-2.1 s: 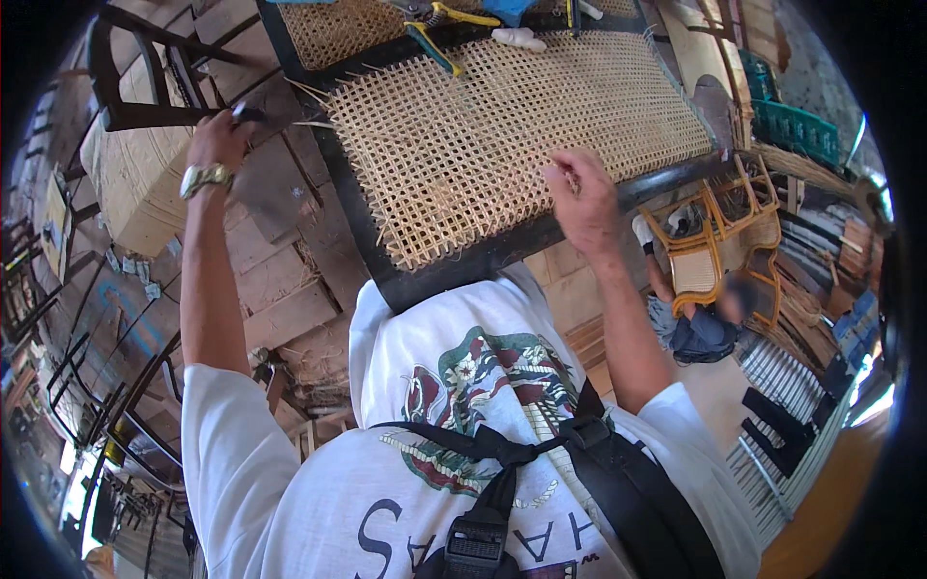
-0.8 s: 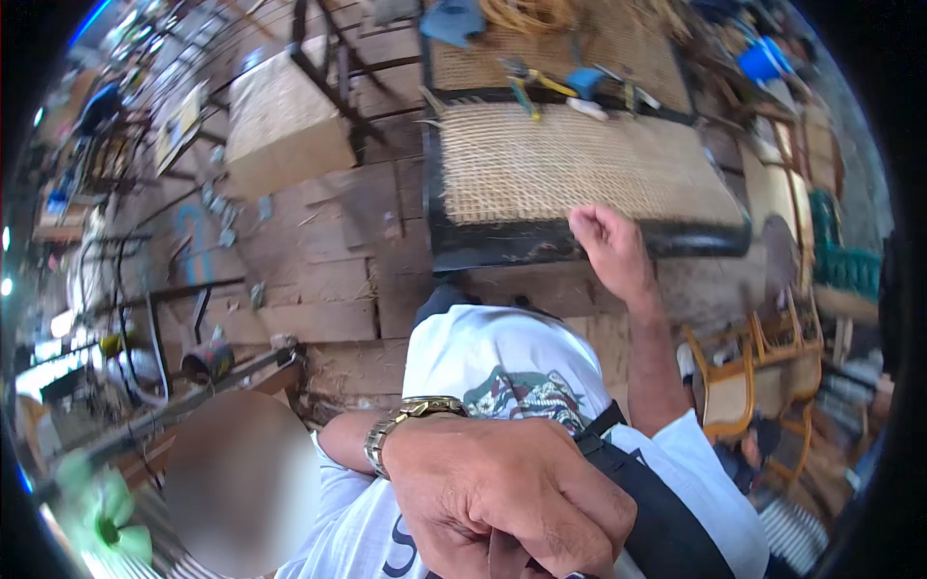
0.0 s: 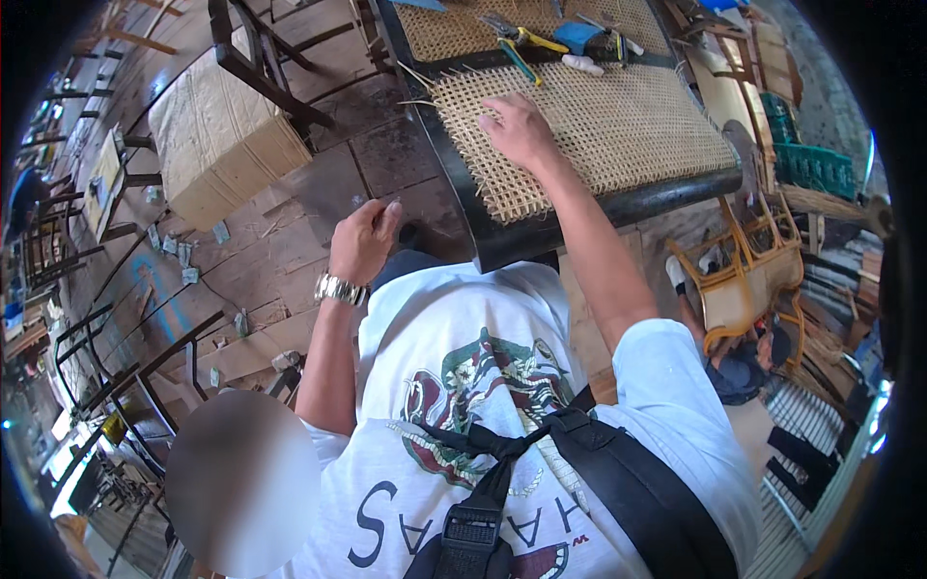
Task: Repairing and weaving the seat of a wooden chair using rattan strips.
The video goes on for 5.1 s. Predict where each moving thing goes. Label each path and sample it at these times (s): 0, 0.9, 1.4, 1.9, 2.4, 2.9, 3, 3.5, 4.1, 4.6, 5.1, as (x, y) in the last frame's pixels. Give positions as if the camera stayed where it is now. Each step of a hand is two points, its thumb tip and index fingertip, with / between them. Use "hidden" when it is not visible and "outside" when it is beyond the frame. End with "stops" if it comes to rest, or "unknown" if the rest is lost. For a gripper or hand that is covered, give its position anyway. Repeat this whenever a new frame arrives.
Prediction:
small metal weaving tool: hidden (478, 152) hidden hidden hidden hidden hidden (484, 122) (488, 110) (480, 120) (473, 132)
thin rattan strip: (417, 103) (501, 137) (498, 133) (495, 129) (488, 123) (452, 75) (457, 87) (496, 128) (494, 120) (458, 70) (490, 124)
left hand: (396, 205)/(390, 227) (477, 153)/(470, 158) (475, 132)/(466, 134) (485, 132)/(470, 134) (475, 122)/(448, 122) (427, 57)/(399, 65) (423, 54)/(397, 64) (485, 135)/(468, 130) (479, 121)/(467, 119) (421, 76)/(396, 86) (469, 126)/(456, 126)
right hand: (484, 114)/(486, 102) (520, 125)/(526, 129) (522, 126)/(528, 130) (506, 125)/(514, 129) (509, 134)/(513, 128) (476, 85)/(471, 81) (493, 93)/(490, 88) (506, 137)/(515, 138) (503, 128)/(517, 135) (487, 75)/(485, 86) (514, 122)/(520, 126)

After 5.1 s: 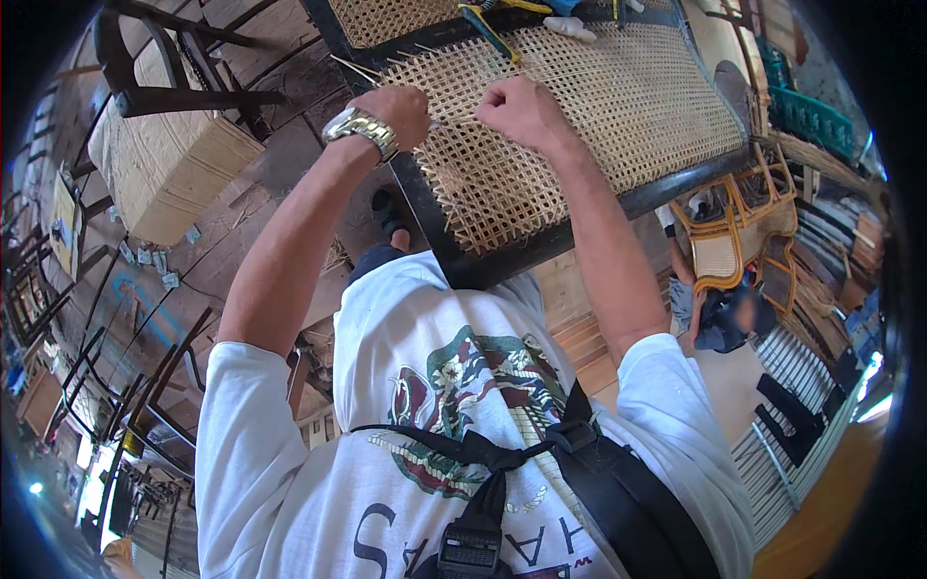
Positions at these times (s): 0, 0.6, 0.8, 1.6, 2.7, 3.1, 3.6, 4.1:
thin rattan strip: (456, 117) (456, 117) (452, 117) (445, 115) (424, 113) (391, 68) (434, 111) (432, 113)
left hand: (431, 119)/(415, 117) (452, 114)/(422, 143) (425, 112)/(396, 116) (425, 120)/(406, 121) (396, 107)/(369, 107) (372, 71)/(346, 79) (413, 118)/(399, 114) (420, 119)/(405, 131)
right hand: (485, 108)/(492, 111) (463, 123)/(472, 124) (471, 122)/(476, 120) (471, 107)/(472, 108) (460, 121)/(456, 119) (407, 82)/(401, 77) (457, 102)/(459, 104) (447, 109)/(450, 108)

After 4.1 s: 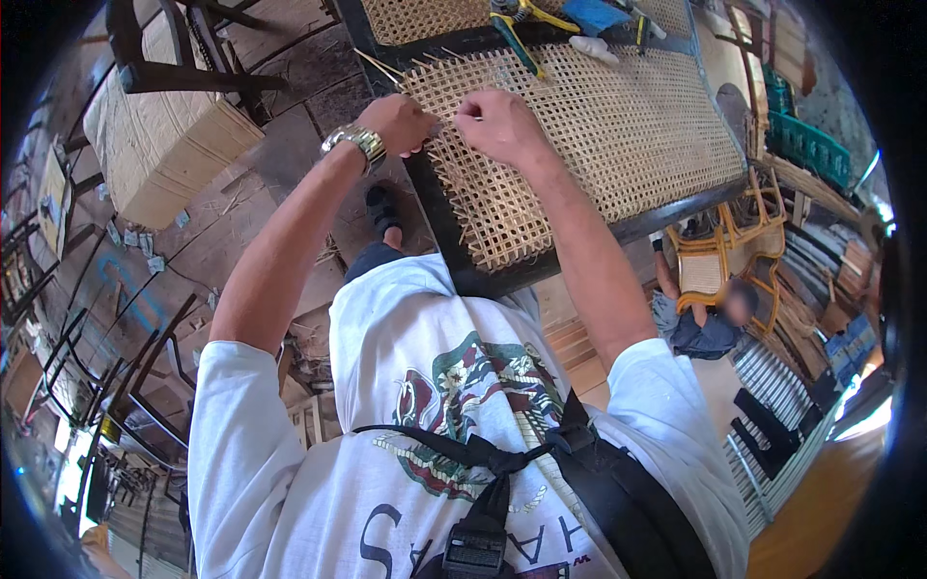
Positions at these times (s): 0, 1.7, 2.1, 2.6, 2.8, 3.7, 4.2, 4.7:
small metal weaving tool: (439, 124) hidden hidden hidden hidden hidden hidden (413, 119)
thin rattan strip: (449, 119) (434, 116) (444, 113) (416, 116) (389, 96) (432, 112) (429, 114) (419, 116)
left hand: (437, 124)/(419, 134) (412, 116)/(399, 120) (420, 117)/(412, 116) (392, 104)/(369, 99) (356, 84)/(328, 82) (399, 112)/(397, 112) (411, 115)/(393, 117) (414, 118)/(390, 123)
right hand: (466, 117)/(468, 116) (459, 111)/(466, 112) (463, 112)/(462, 112) (451, 119)/(456, 114) (428, 119)/(437, 98) (454, 107)/(460, 109) (452, 109)/(458, 110) (434, 115)/(439, 111)

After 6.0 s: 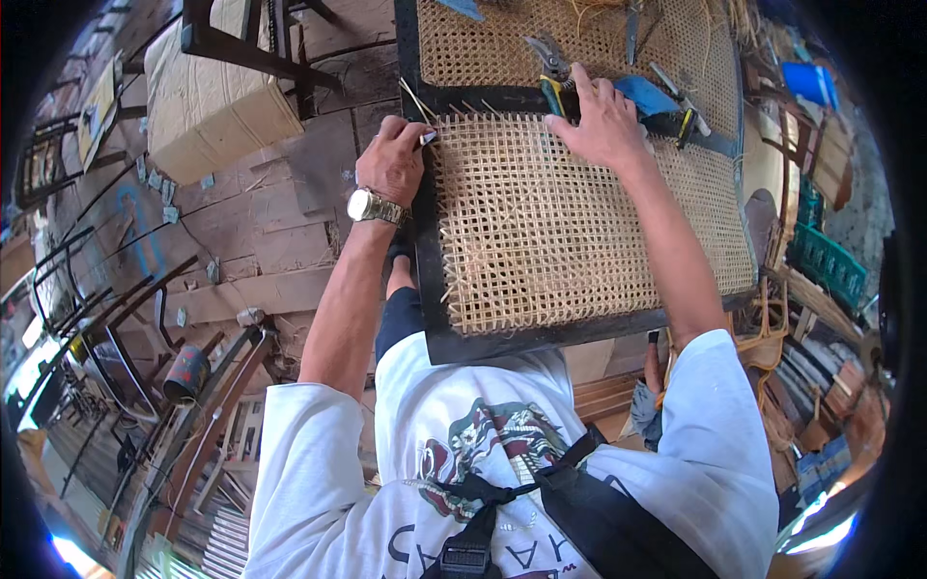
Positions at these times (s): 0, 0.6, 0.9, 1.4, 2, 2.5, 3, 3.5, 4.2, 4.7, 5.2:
yellow and green pruning shears: (559, 75) (495, 198) (461, 189) (463, 200) (481, 199) (462, 178) (505, 162) (485, 141) (494, 128) (491, 122) (523, 159)
small metal weaving tool: (427, 138) (390, 132) (393, 129) (341, 126) (436, 117) (436, 112) (421, 132) (387, 87) (395, 77) hidden hidden
left hand: (417, 141)/(425, 132) (416, 131)/(410, 129) (422, 127)/(413, 126) (367, 113)/(364, 128) (414, 117)/(432, 110) (414, 112)/(421, 107) (423, 131)/(425, 115) (433, 104)/(392, 100) (436, 103)/(389, 100) (432, 109)/(382, 102) (425, 95)/(373, 96)
right hand: (555, 117)/(584, 65) (526, 210)/(501, 209) (477, 197)/(464, 208) (471, 216)/(462, 212) (498, 219)/(484, 214) (475, 197)/(458, 200) (521, 205)/(532, 146) (516, 178)/(505, 115) (517, 115)/(504, 150) (508, 113)/(499, 142) (549, 193)/(518, 175)

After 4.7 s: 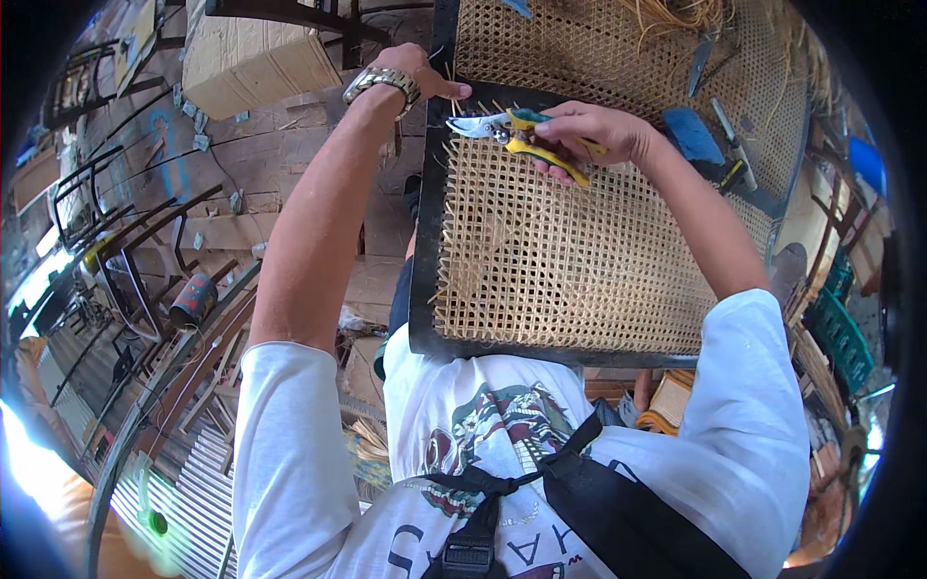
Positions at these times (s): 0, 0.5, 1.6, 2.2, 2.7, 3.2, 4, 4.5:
yellow and green pruning shears: (517, 132) (536, 183) (538, 224) (475, 204) (456, 160) (576, 54) (594, 59) (594, 59)
small metal weaving tool: hidden hidden (456, 114) (437, 63) (435, 56) (446, 72) (464, 100) (382, 107)
left hand: (465, 97)/(417, 79) (458, 83)/(405, 74) (449, 118)/(453, 106) (447, 85)/(432, 80) (448, 80)/(435, 79) (402, 73)/(404, 84) (457, 109)/(458, 100) (401, 112)/(397, 108)
right hand: (539, 124)/(525, 150) (558, 224)/(534, 192) (540, 254)/(532, 246) (484, 208)/(477, 217) (452, 165)/(452, 174) (546, 87)/(598, 67) (467, 132)/(471, 125) (474, 132)/(484, 123)

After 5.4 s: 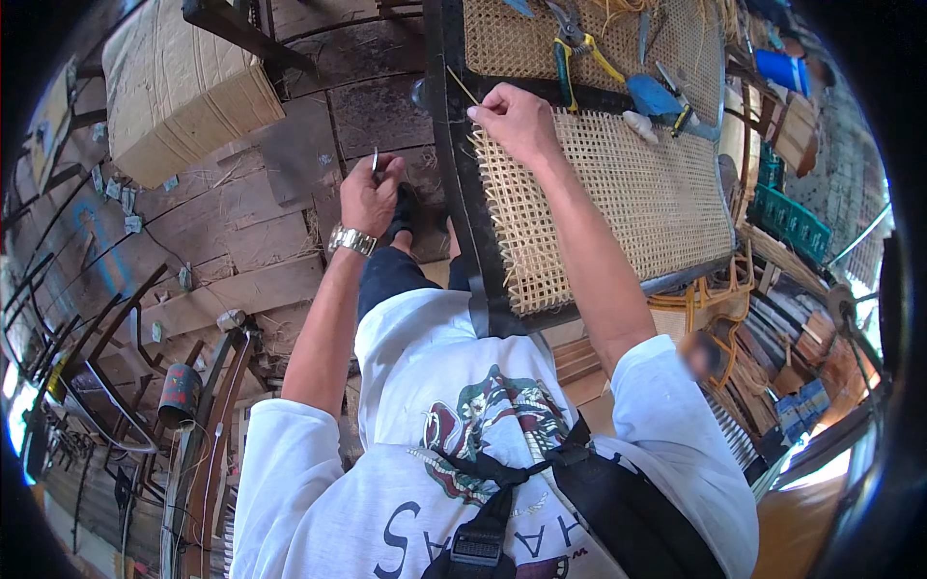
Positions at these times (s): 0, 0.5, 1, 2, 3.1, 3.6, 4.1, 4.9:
small metal weaving tool: (375, 162) (453, 139) (445, 147) (384, 139) (301, 232) (314, 247) (414, 275) (404, 275)
left hand: (399, 162)/(392, 161) (459, 141)/(462, 127) (458, 145)/(458, 131) (417, 133)/(410, 126) (322, 216)/(327, 218) (340, 235)/(343, 234) (448, 256)/(431, 249) (434, 255)/(419, 261)
right hand: (473, 112)/(488, 113) (487, 109)/(493, 105) (479, 151)/(477, 143) (485, 144)/(489, 145) (471, 137)/(466, 120) (562, 197)/(576, 157) (593, 234)/(600, 191) (624, 221)/(634, 186)

